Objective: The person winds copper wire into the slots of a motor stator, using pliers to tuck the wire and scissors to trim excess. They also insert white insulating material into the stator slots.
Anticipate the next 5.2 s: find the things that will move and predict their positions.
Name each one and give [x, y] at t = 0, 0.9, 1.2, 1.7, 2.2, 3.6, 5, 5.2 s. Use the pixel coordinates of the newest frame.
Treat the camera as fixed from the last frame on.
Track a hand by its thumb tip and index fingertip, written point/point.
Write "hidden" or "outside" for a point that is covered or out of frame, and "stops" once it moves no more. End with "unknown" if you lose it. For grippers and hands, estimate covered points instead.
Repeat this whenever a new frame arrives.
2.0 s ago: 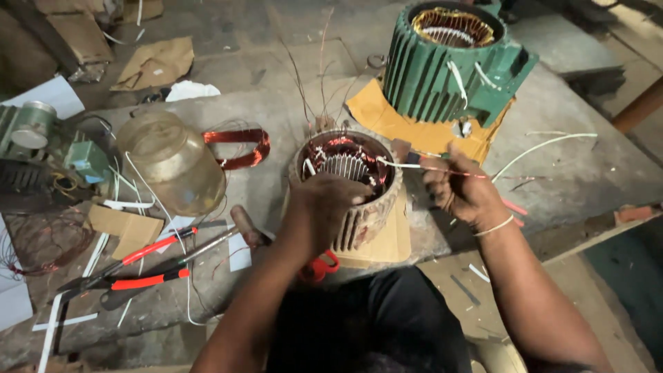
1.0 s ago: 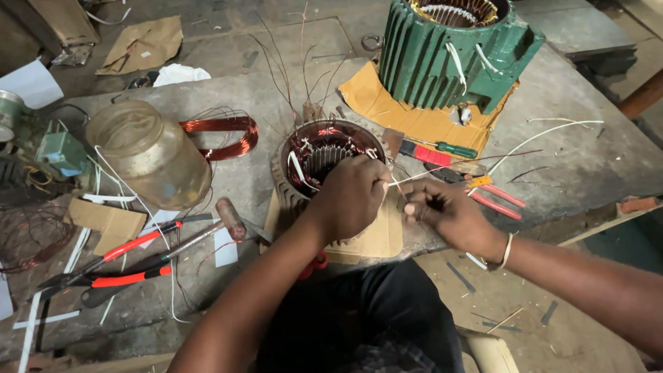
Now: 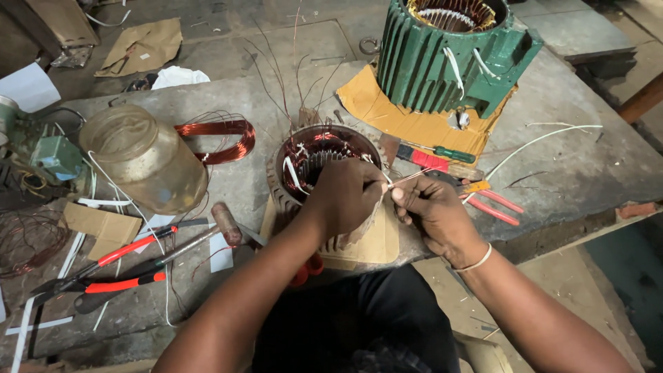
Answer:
pink-handled pliers: [480, 197] [480, 197] [480, 197] [480, 197] [480, 197] [480, 197] [472, 191] [484, 183]
right hand: [397, 193]/[394, 191] [402, 186]/[402, 199] [426, 202]/[414, 184] [406, 201]/[396, 195] [417, 200]/[399, 183] [435, 218]/[429, 203] [492, 214]/[497, 189] [508, 193]/[510, 164]

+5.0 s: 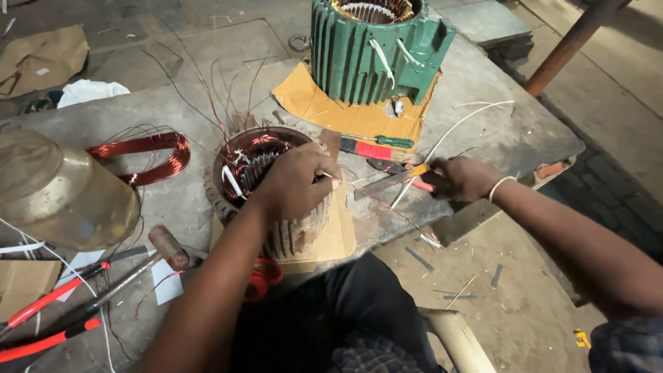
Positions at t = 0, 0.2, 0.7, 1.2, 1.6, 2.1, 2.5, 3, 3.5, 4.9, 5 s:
pink-handled pliers: [412, 177] [420, 167] [480, 168] [437, 218] [404, 203] [404, 200] [397, 195] [445, 229] [401, 203] [407, 214] [402, 206]
right hand: [432, 195]/[433, 172] [443, 174]/[441, 147] [515, 186]/[498, 179] [458, 244]/[442, 223] [426, 228]/[402, 188] [425, 224]/[404, 188] [428, 225]/[412, 195] [466, 256]/[459, 208] [427, 228]/[425, 186] [423, 235]/[426, 198] [415, 222]/[418, 185]

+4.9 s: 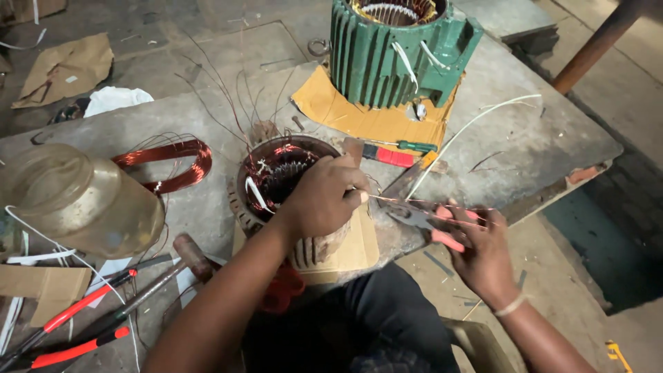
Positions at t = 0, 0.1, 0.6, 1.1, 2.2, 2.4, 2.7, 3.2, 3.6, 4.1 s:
pink-handled pliers: [430, 221] [425, 213] [420, 226] [420, 219] [393, 247] [385, 246] [388, 246] [383, 227] [378, 239] hidden
white-sleeved copper lead wires: [372, 196] [372, 196] [367, 197] [372, 199] [369, 194] [371, 192] [373, 194] [371, 191] [368, 183] [366, 176]
left hand: [364, 197]/[363, 195] [363, 196]/[364, 195] [360, 197]/[362, 195] [362, 198]/[366, 197] [363, 198]/[365, 190] [367, 196]/[370, 188] [368, 194]/[372, 189] [368, 196]/[373, 189] [394, 179]/[396, 169] [427, 189]/[430, 180]
right hand: [447, 244]/[451, 205] [439, 230]/[443, 192] [437, 241]/[422, 215] [427, 238]/[433, 201] [393, 280]/[377, 269] [384, 285]/[368, 272] [381, 282]/[367, 272] [370, 255]/[367, 233] [381, 254]/[367, 237] [374, 270]/[368, 255]

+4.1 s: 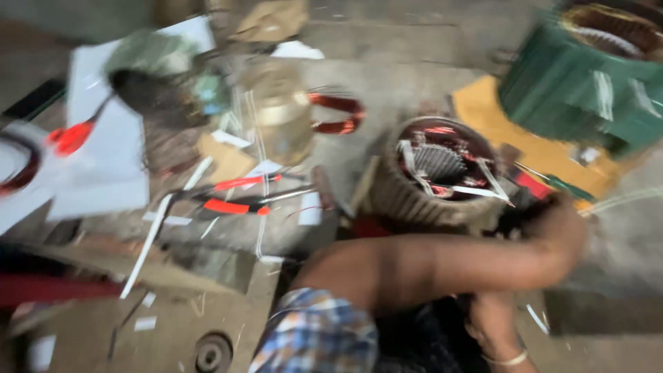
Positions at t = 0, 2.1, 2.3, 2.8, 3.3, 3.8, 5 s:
pink-handled pliers: hidden [578, 332] [640, 313] [560, 241] [553, 240] [540, 256] [551, 244]
white-sleeved copper lead wires: [492, 194] hidden hidden [501, 204] [496, 204] stops
right hand: [464, 288]/[463, 271] [570, 372]/[588, 336] [629, 350]/outside [593, 281]/[602, 232] [592, 274]/[589, 232] [581, 283]/[552, 272] [582, 283]/[572, 253]

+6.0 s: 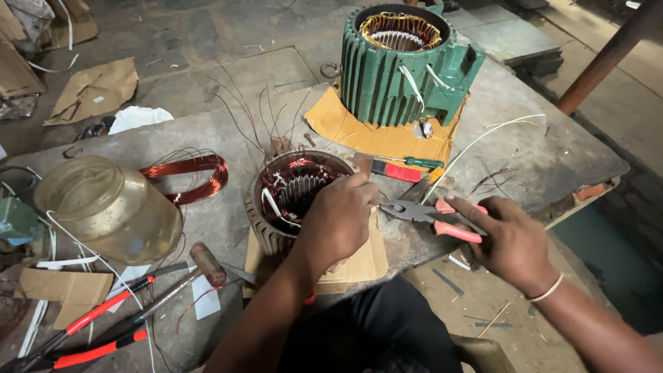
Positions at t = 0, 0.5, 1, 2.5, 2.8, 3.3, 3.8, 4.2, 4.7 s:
pink-handled pliers: [431, 216] [436, 230] [431, 218] [443, 245] [436, 219] [433, 245] [437, 217] [436, 216] [440, 241]
right hand: [468, 238]/[451, 202] [466, 254]/[448, 221] [468, 241]/[458, 206] [477, 276]/[460, 237] [472, 247]/[469, 196] [458, 263]/[436, 245] [485, 241]/[473, 199] [482, 228]/[463, 196] [472, 255]/[467, 273]

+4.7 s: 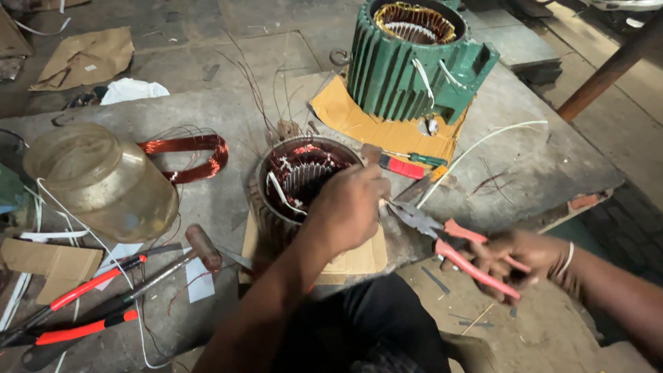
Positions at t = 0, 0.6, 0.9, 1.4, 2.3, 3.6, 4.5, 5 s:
pink-handled pliers: [440, 236] [443, 215] [441, 217] [436, 243] [469, 201] [449, 237] [458, 220] [458, 220]
white-sleeved copper lead wires: [383, 200] [386, 198] [388, 199] [388, 201] hidden [364, 196] stops
long white insulating sleeve: [473, 146] [473, 146] [473, 146] [473, 146] [473, 146] [512, 171] [498, 169] [498, 169]
short white sleeve piece: hidden hidden hidden hidden hidden hidden [437, 262] [409, 224]
left hand: [371, 203]/[382, 196] [370, 200]/[389, 187] [372, 203]/[387, 192] [376, 205]/[383, 200] [394, 214]/[405, 202] [435, 215]/[429, 215] [431, 263]/[433, 248] [388, 225]/[392, 203]
right hand: [472, 252]/[464, 270] [473, 243]/[473, 204] [477, 241]/[468, 203] [468, 266]/[440, 279] [474, 229]/[485, 208] [452, 267]/[449, 270] [451, 265]/[451, 228] [413, 230]/[412, 222]

